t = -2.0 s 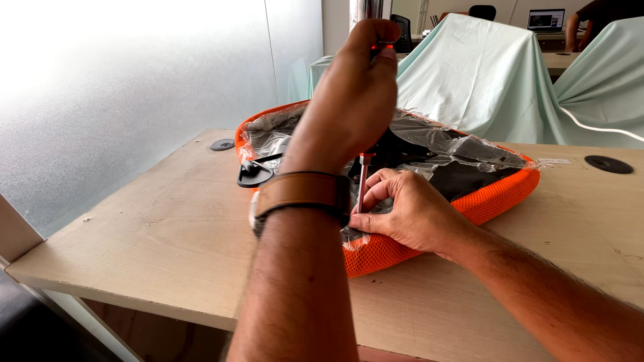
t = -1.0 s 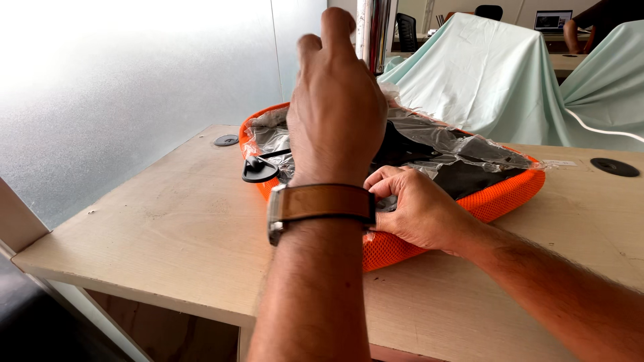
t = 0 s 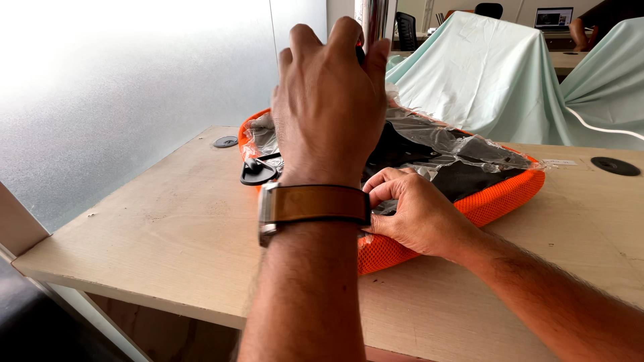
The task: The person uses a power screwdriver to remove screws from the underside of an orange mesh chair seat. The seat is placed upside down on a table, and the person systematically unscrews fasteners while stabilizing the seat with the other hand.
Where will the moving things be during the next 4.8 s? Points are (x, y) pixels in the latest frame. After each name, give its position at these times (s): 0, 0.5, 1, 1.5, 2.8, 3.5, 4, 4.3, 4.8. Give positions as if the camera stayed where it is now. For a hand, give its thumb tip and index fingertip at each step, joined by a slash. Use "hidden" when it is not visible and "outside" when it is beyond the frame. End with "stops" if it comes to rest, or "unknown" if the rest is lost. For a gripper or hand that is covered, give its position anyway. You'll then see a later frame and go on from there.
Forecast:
left hand: (378, 49)/(353, 46) (385, 50)/(366, 41) (372, 47)/(359, 43) (372, 70)/(372, 12) (376, 77)/(339, 40) (382, 69)/(368, 15) (382, 58)/(363, 25) (374, 41)/(371, 18) (389, 56)/(376, 21)

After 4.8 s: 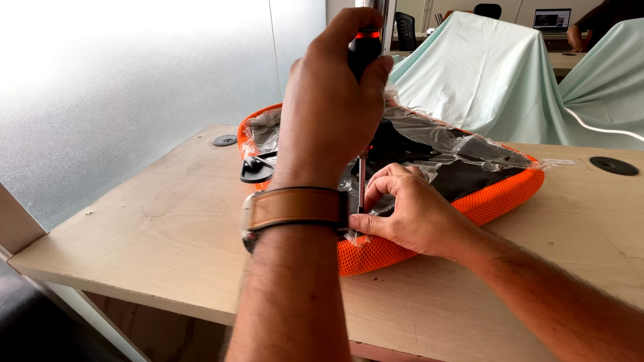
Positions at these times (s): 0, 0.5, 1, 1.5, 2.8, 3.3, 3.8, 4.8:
red and black screwdriver: (364, 113) (358, 112) (359, 111) (350, 110) (364, 106) (346, 116) (357, 113) (359, 105)
left hand: (388, 54)/(376, 18) (383, 53)/(362, 30) (384, 58)/(357, 26) (369, 52)/(346, 15) (378, 65)/(356, 15) (360, 45)/(343, 19) (387, 49)/(367, 19) (393, 63)/(354, 37)

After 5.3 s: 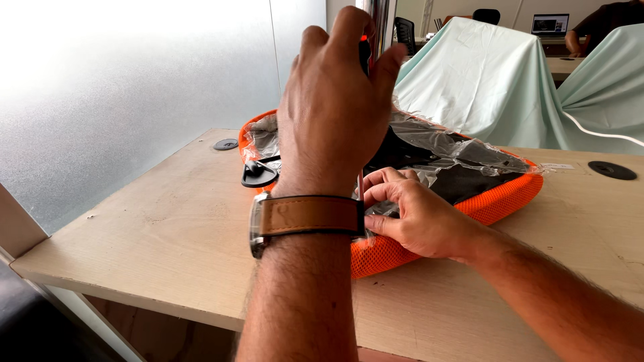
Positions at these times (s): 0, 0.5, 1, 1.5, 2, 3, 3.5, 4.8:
red and black screwdriver: (362, 116) (360, 121) (366, 115) (359, 115) (363, 114) (429, 130) (384, 72) (375, 71)
small dark screw: hidden hidden (362, 211) (361, 211) (361, 211) hidden hidden (374, 187)
left hand: (386, 56)/(361, 37) (377, 47)/(364, 18) (390, 47)/(370, 24) (369, 43)/(363, 0) (375, 63)/outside (407, 155)/(412, 129) (401, 61)/(380, 39) (402, 39)/(375, 20)
right hand: (358, 227)/(357, 215) (356, 226)/(358, 217) (354, 225)/(366, 218) (351, 228)/(365, 212) (355, 228)/(357, 203) (367, 243)/(359, 214) (364, 226)/(370, 213) (357, 222)/(366, 210)

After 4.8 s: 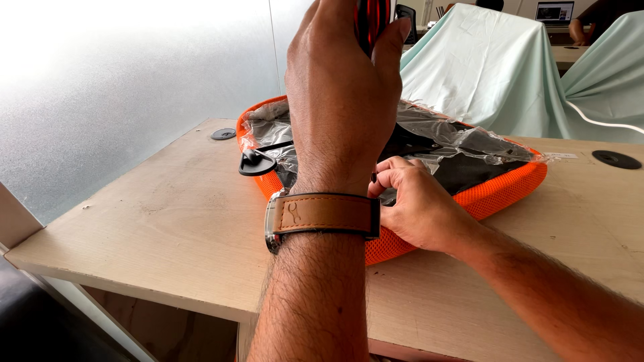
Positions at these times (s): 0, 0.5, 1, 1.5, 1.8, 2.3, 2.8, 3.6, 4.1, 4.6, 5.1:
red and black screwdriver: (374, 55) (374, 59) (376, 82) (376, 88) (374, 77) (370, 73) (362, 78) (373, 92) (371, 90) (365, 79) (354, 91)
small dark screw: (373, 179) hidden hidden hidden hidden hidden hidden (362, 200) (360, 200) hidden hidden
left hand: (402, 20)/(374, 1) (404, 27)/(380, 7) (406, 54)/outside (402, 65)/outside (377, 71)/(370, 1) (398, 44)/outside (390, 38)/(364, 7) (399, 26)/outside (400, 35)/outside (391, 47)/outside (385, 27)/(358, 3)
right hand: (356, 215)/(365, 202) (362, 217)/(366, 201) (360, 209)/(360, 199) (360, 207)/(357, 205) (361, 211)/(353, 207) (357, 214)/(370, 207) (360, 215)/(351, 205) (357, 216)/(358, 208) stops

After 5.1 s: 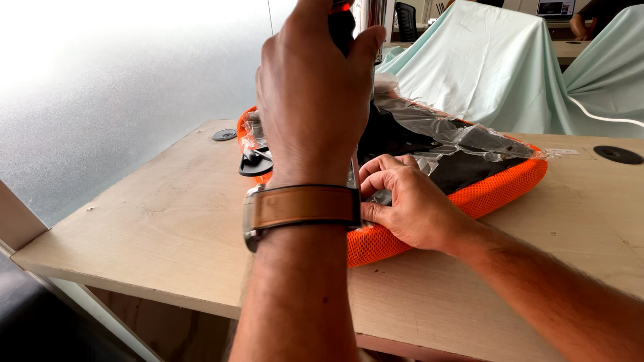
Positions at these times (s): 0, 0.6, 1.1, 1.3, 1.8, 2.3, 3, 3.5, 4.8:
red and black screwdriver: (348, 90) (356, 85) (315, 28) (294, 27) (349, 30) (356, 29) (402, 45) (423, 85) (425, 92)
orange mesh chair seat with chrome post: (391, 159) (391, 159) (391, 159) (391, 159) (391, 159) (380, 155) (367, 175) (371, 183) (371, 183)
small dark screw: hidden hidden (357, 198) (356, 196) (442, 159) (442, 159) hidden hidden hidden
left hand: (378, 25)/(350, 2) (393, 36)/(362, 2) outside outside/(293, 16) (352, 50)/(340, 12) (358, 43)/(348, 10) (381, 19)/(377, 18) (427, 29)/(425, 30) (434, 23)/(440, 27)
right hand: (354, 214)/(359, 206) (351, 210)/(359, 205) (351, 213)/(352, 199) (354, 210)/(355, 196) (462, 145)/(463, 138) (499, 138)/(506, 150) (501, 178)/(516, 182) (430, 158)/(422, 142) (424, 166)/(418, 164)

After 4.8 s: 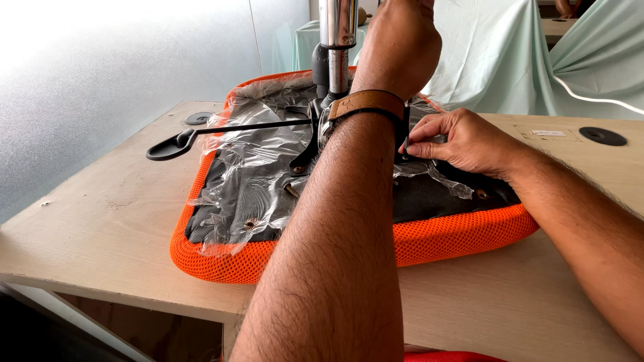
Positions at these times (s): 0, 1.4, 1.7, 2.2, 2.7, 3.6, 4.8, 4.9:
red and black screwdriver: (411, 75) (430, 63) (434, 67) (445, 64) hidden hidden hidden hidden
left hand: outside/(427, 5) (437, 20)/outside (446, 10)/outside (453, 9)/outside (446, 21)/outside (441, 8)/outside (461, 18)/outside (458, 7)/outside
right hand: (410, 153)/(404, 152) (410, 163)/(409, 157) (409, 165)/(410, 160) (412, 165)/(420, 156) (411, 170)/(417, 157) (409, 166)/(412, 160) (412, 165)/(422, 157) (412, 166)/(420, 157)

